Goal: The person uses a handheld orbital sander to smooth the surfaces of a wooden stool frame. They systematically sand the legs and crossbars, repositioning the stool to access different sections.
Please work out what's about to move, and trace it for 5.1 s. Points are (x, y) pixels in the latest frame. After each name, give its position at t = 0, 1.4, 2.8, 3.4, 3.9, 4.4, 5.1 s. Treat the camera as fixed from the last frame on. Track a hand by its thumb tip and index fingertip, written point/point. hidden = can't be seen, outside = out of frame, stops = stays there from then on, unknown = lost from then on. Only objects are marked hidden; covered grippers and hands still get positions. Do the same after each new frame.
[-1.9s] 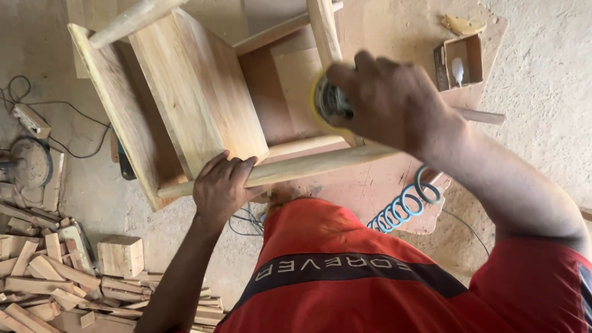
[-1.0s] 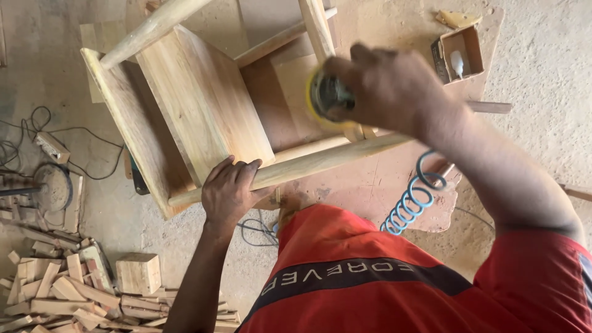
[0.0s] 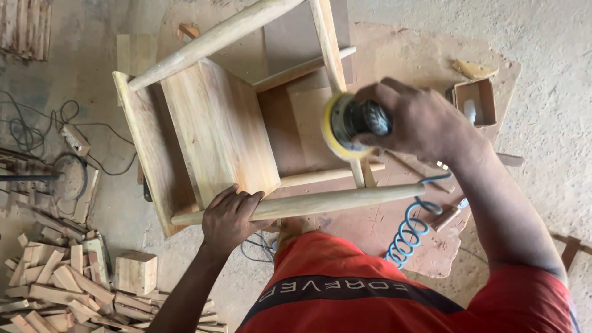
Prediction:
orbital sander with yellow pad: (355, 124) (348, 94) (325, 34) (323, 91) (346, 168) (296, 197) (317, 187)
wooden stool frame with shelves: (250, 130) (255, 128) (228, 132) (225, 126) (226, 133) (215, 134) (199, 136)
left hand: (274, 215)/(258, 194) (278, 227)/(257, 199) (272, 221)/(259, 197) (273, 218)/(256, 194) (272, 211)/(255, 190) (260, 209)/(251, 181) (246, 206)/(242, 178)
right hand: (362, 143)/(360, 98) (351, 117)/(353, 71) (324, 42)/outside (329, 103)/(330, 68) (345, 181)/(355, 152) (295, 222)/(309, 193) (306, 199)/(332, 189)

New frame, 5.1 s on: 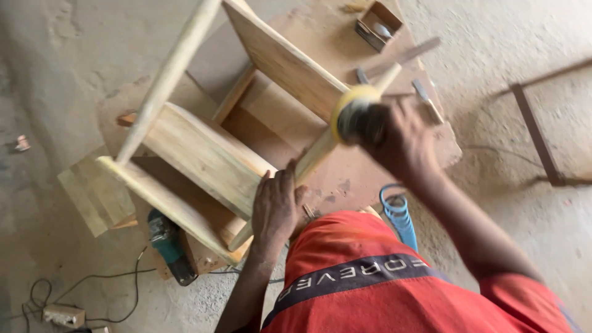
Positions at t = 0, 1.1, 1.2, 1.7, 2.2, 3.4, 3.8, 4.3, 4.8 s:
orbital sander with yellow pad: (359, 120) (481, 108) (481, 110) (520, 90) (530, 109) (445, 100) (405, 132) (314, 180) (332, 182)
wooden stool frame with shelves: (236, 139) (266, 123) (264, 124) (289, 115) (279, 108) (298, 141) (298, 189) stops
left hand: (305, 184)/(289, 159) (220, 70)/(205, 65) (224, 75)/(202, 67) (244, 54)/(221, 37) (313, 144)/(304, 131) (362, 177)/(351, 150) (352, 237)/(351, 216) outside outside
right hand: (355, 139)/(373, 111) (494, 110)/(464, 108) (503, 106)/(469, 104) (570, 82)/(529, 71) (582, 103)/(539, 87) (444, 110)/(473, 74) (399, 141)/(418, 106) (312, 187)/(307, 158) (332, 198)/(335, 169)

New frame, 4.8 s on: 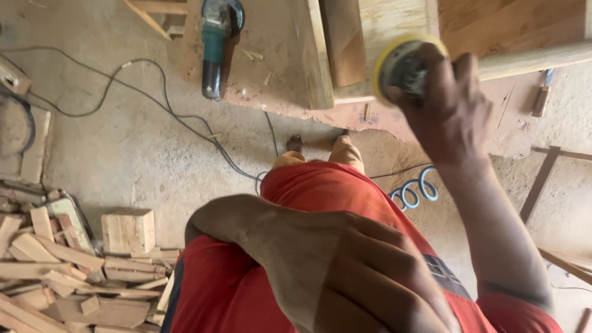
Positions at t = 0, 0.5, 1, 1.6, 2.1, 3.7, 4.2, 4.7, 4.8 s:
orbital sander with yellow pad: (409, 72) (455, 58) (288, 47) (278, 68) (276, 69) hidden outside (288, 50) (289, 69)
wooden stool frame with shelves: (421, 28) (422, 24) (409, 7) (415, 0) (406, 8) outside outside outside (409, 2)
left hand: (359, 254)/(390, 248) (326, 111)/(298, 54) (323, 91)/(320, 69) (329, 104)/(322, 82) (326, 102)/(319, 78) (323, 112)/(298, 81) (329, 127)/(304, 80) (332, 128)/(319, 97) (332, 126)/(329, 109)
right hand: (391, 95)/(430, 52) (431, 81)/(487, 25) (285, 60)/(300, 4) (276, 87)/(285, 27) (276, 89)/(285, 39) unknown

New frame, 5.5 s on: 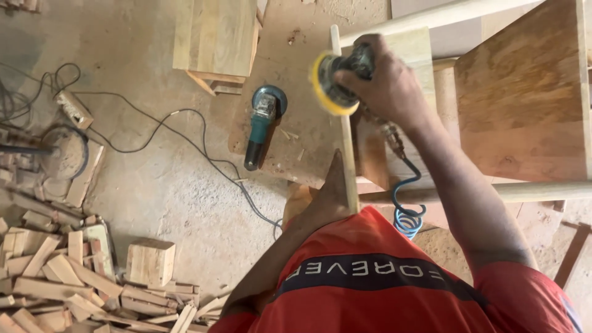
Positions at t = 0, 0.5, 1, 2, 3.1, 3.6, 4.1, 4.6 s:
orbital sander with yellow pad: (342, 79) (337, 56) (334, 75) (365, 113) (369, 129) (374, 172) (379, 149) (377, 103)
wooden stool frame with shelves: (449, 111) (453, 123) (459, 127) (447, 139) (451, 162) stops
left hand: (361, 206)/(343, 156) (353, 227)/(344, 162) (349, 206)/(343, 162) (318, 164)/(327, 143) (317, 142)/(323, 132) (308, 127)/(314, 116) (320, 110)/(328, 97) (311, 111)/(318, 101)
right hand: (341, 76)/(362, 48) (330, 53)/(360, 27) (330, 71)/(362, 51) (365, 110)/(384, 98) (359, 138)/(398, 115) (361, 188)/(391, 166) (384, 148)/(400, 135) (385, 96)/(400, 83)

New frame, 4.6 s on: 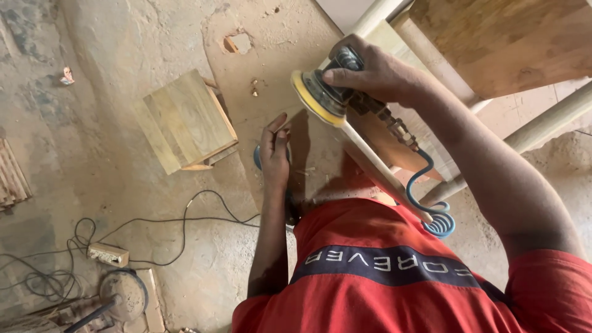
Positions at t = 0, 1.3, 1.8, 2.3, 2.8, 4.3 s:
orbital sander with yellow pad: (327, 90) (339, 106) (404, 187) (383, 136) (409, 187) (309, 88)
wooden stool frame with shelves: (444, 83) (444, 83) (444, 83) (444, 83) (421, 97) (409, 88)
left hand: (281, 131)/(282, 117) (274, 130)/(265, 110) (286, 128)/(282, 110) (297, 104)/(298, 84) (323, 110)/(326, 93) (351, 180)/(343, 183)
right hand: (326, 82)/(337, 54) (342, 102)/(356, 69) (409, 204)/(426, 168) (377, 149)/(401, 107) (412, 205)/(431, 169) (305, 92)/(313, 55)

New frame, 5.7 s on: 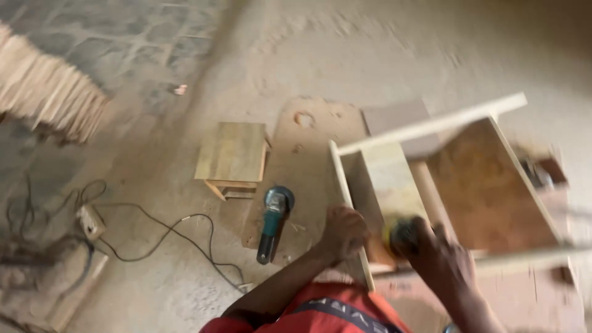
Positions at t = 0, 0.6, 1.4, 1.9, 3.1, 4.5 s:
orbital sander with yellow pad: (403, 237) (424, 225) (529, 181) (513, 154) (563, 204) (569, 196)
wooden stool frame with shelves: (421, 190) (438, 190) (448, 183) (452, 177) (476, 188) (480, 186)
left hand: (364, 232)/(362, 228) (373, 236)/(373, 233) (431, 252)/(419, 235) (440, 256)/(430, 247) (433, 255)/(430, 249) (432, 255)/(431, 251)
right hand: (401, 245)/(418, 224) (420, 239)/(432, 212) (525, 191)/(541, 161) (517, 158)/(522, 133) (579, 226)/(581, 192) (582, 216)/(566, 173)

